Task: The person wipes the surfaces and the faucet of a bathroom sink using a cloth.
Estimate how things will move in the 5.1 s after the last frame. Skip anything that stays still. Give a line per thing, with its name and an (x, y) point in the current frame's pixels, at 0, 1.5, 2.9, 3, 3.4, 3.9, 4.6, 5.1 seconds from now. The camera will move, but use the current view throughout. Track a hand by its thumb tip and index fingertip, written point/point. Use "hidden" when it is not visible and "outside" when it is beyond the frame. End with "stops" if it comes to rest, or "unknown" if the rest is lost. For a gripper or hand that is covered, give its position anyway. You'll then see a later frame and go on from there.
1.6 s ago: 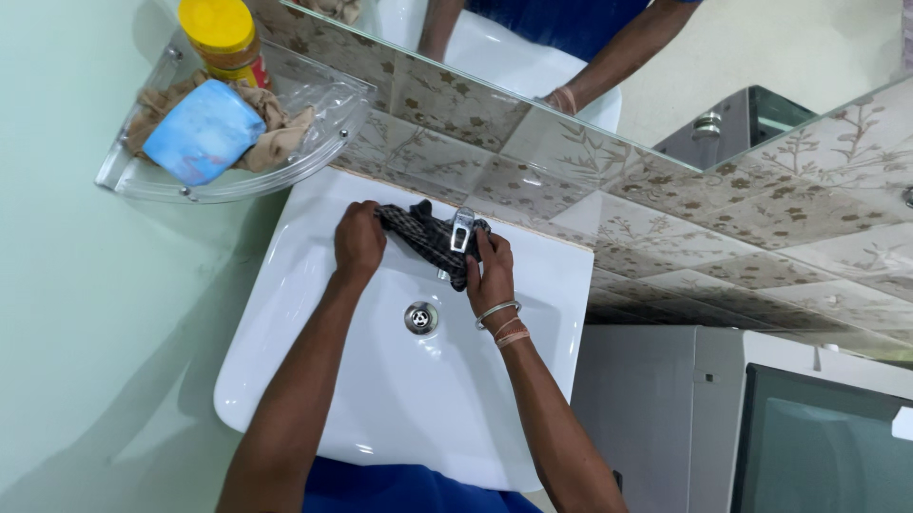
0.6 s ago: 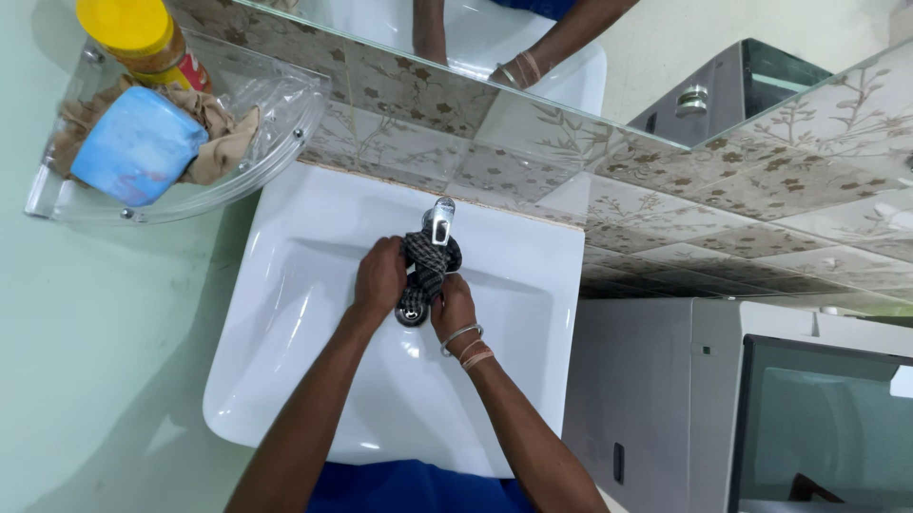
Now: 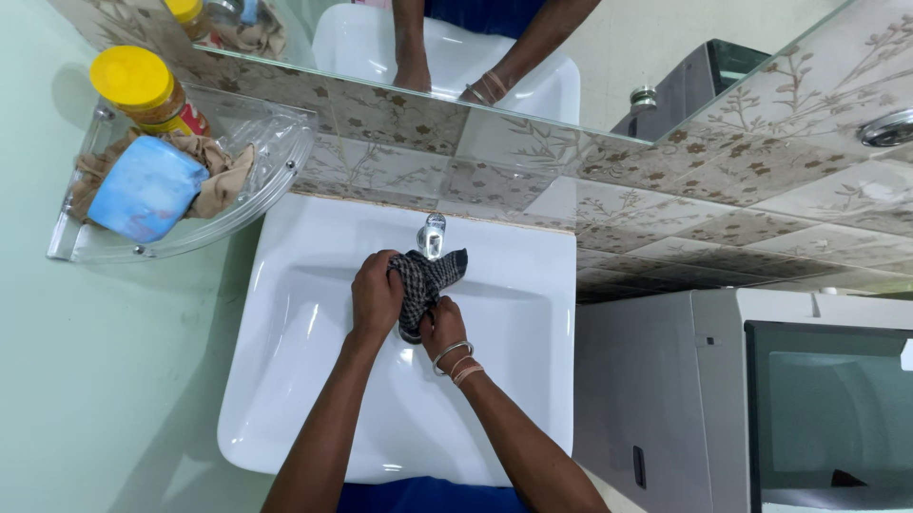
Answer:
dark checkered cloth: (422, 285) (402, 263) (417, 271) (417, 274) (444, 278) (422, 254) (419, 260) (414, 279)
left hand: (391, 274)/(394, 261) (362, 223)/(369, 206) (414, 256)/(406, 257) (412, 255)/(405, 257) (411, 266)/(406, 268) (400, 233)/(395, 232) (394, 225)/(387, 215) (396, 257)/(394, 253)
right hand: (431, 317)/(432, 311) (460, 285)/(460, 264) (452, 290)/(465, 286) (446, 295)/(458, 287) (468, 271)/(477, 264) (466, 237)/(473, 230) (469, 262)/(476, 256) (446, 306)/(455, 300)

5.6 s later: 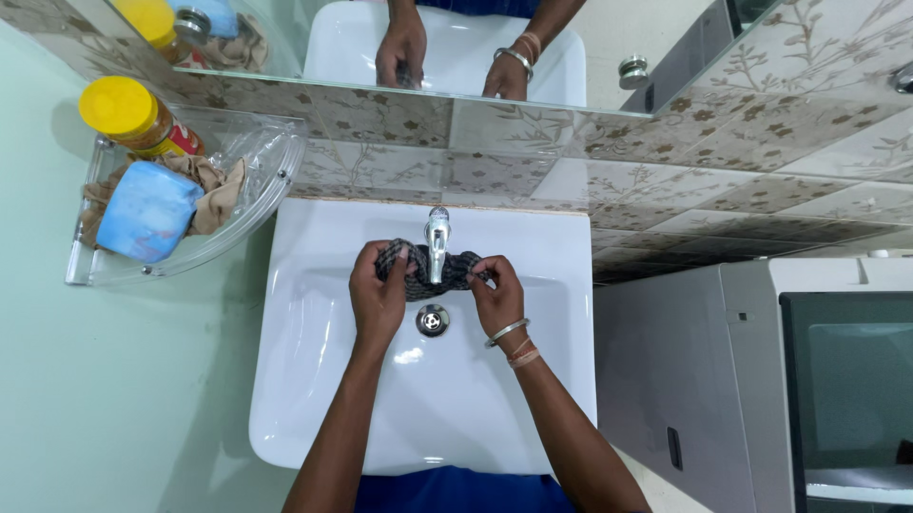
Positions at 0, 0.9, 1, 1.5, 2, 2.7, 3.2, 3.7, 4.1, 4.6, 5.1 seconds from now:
dark checkered cloth: (427, 274) (406, 228) (410, 232) (462, 241) (453, 237) (449, 227) (452, 251) (449, 254) (452, 243) (452, 239) (457, 248)
left hand: (405, 252)/(406, 253) (377, 190)/(376, 191) (375, 191)/(375, 192) (426, 236)/(423, 210) (417, 236)/(429, 197) (415, 254)/(420, 216) (418, 254)/(427, 213) (427, 245)/(436, 201) (423, 256)/(426, 215) (417, 256)/(430, 215) (409, 266)/(426, 224)
right hand: (469, 279)/(476, 272) (457, 262)/(462, 256) (458, 260)/(464, 253) (490, 223)/(495, 210) (454, 228)/(447, 206) (452, 205)/(430, 195) (459, 238)/(451, 213) (460, 261)/(457, 226) (461, 257)/(449, 214) (463, 258)/(453, 216) (462, 262)/(461, 225)

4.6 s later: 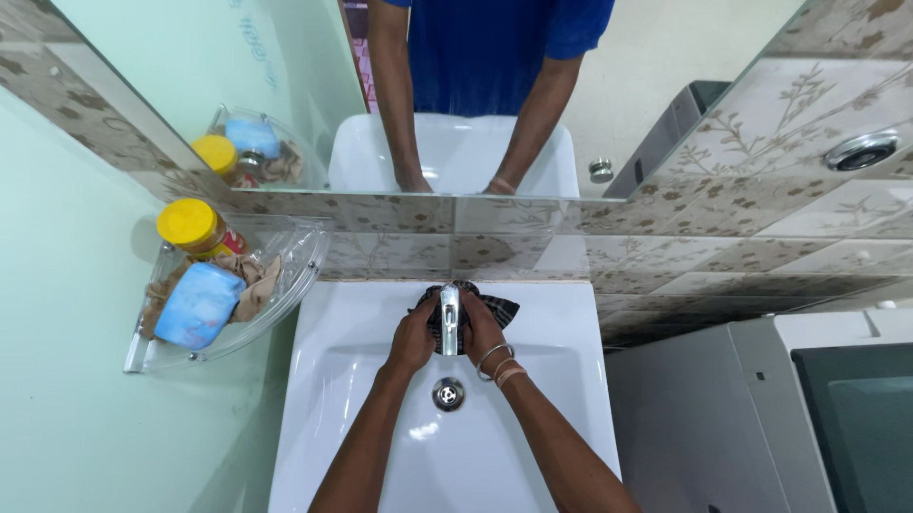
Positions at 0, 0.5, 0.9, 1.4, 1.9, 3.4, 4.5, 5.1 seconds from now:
dark checkered cloth: (459, 315) (464, 323) (452, 396) (446, 296) (451, 295) (348, 298) (336, 329) (294, 423)
left hand: (428, 333)/(438, 294) (421, 343)/(435, 303) (421, 396)/(422, 365) (439, 296)/(430, 266) (454, 302)/(438, 316) (343, 328)/(321, 307) (312, 310)/(302, 306) (282, 442)/(274, 429)
right hand: (471, 332)/(459, 293) (470, 336)/(466, 301) (466, 378)/(465, 341) (458, 287)/(455, 267) (461, 268)/(454, 272) (363, 338)/(349, 303) (329, 347)/(318, 312) (316, 462)/(278, 432)

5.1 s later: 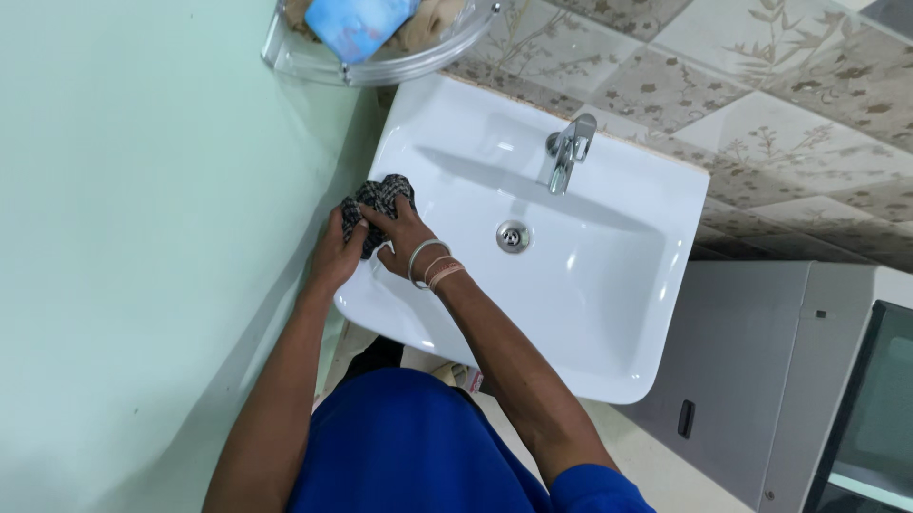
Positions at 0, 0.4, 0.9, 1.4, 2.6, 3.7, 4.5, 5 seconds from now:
dark checkered cloth: (377, 208) (385, 293) (371, 305) (410, 350) (527, 417) (563, 443) (613, 456) (655, 404)
left hand: (360, 221)/(350, 206) (375, 310)/(355, 293) (369, 317)/(348, 312) (420, 363)/(423, 340) (519, 414)/(519, 392) (540, 440)/(541, 416) (617, 460)/(613, 451) (662, 450)/(666, 427)
right hand: (388, 254)/(362, 208) (410, 331)/(373, 300) (387, 344)/(350, 328) (425, 388)/(398, 376) (552, 427)/(568, 399) (577, 458)/(604, 426) (623, 453)/(645, 428) (633, 424)/(628, 401)

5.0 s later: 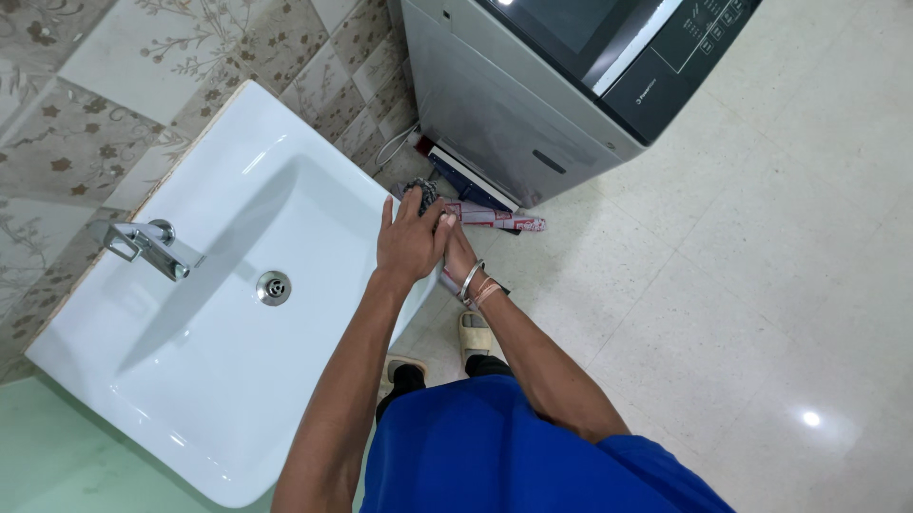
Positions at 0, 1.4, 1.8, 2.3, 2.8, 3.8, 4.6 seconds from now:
dark checkered cloth: (422, 195) (447, 298) (398, 203) (434, 233) (303, 122) (296, 113) (289, 109)
left hand: (449, 219)/(438, 197) (446, 231)/(435, 218) (390, 193)/(380, 181) (430, 215)/(420, 214) (318, 136)/(301, 125) (311, 132)/(295, 116) (300, 128)/(291, 114)
right hand: (447, 218)/(437, 205) (461, 255)/(443, 257) (413, 217)/(413, 210) (419, 242)/(427, 232) (301, 178)/(327, 142) (296, 174)/(304, 147) (297, 154)/(308, 125)

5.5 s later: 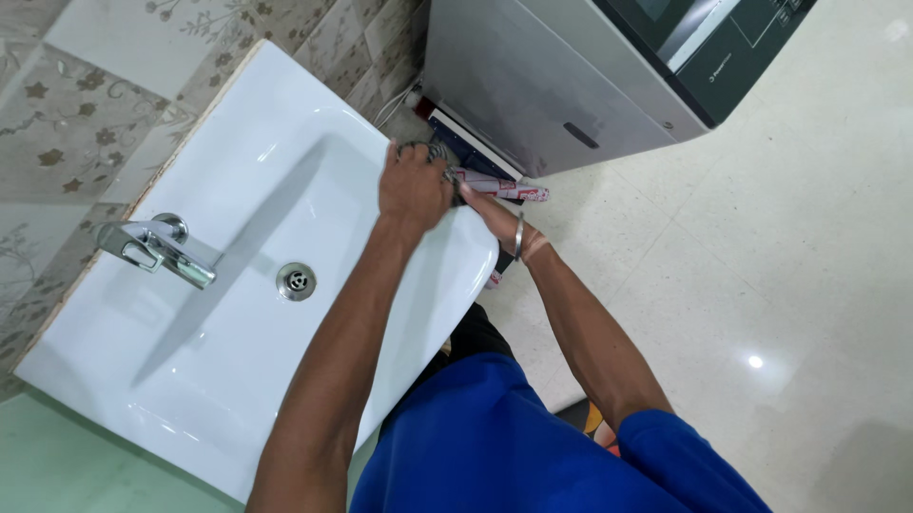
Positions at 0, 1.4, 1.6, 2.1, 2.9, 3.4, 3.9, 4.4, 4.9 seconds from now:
dark checkered cloth: (444, 167) (472, 281) (421, 310) (289, 436) (416, 278) (314, 371) (407, 195) (365, 154) (403, 207)
left hand: (450, 182)/(439, 164) (439, 309)/(435, 311) (389, 344)/(385, 345) (272, 432)/(289, 431) (418, 315)/(400, 299) (332, 399)/(309, 390) (462, 236)/(426, 220) (400, 190)/(359, 175) (425, 247)/(403, 225)
right hand: (463, 184)/(452, 188) (446, 299)/(488, 261) (413, 360)/(411, 306) (306, 456)/(296, 430) (431, 282)/(398, 264) (339, 394)/(324, 378) (431, 212)/(408, 198) (396, 174)/(359, 154) (429, 233)/(416, 212)

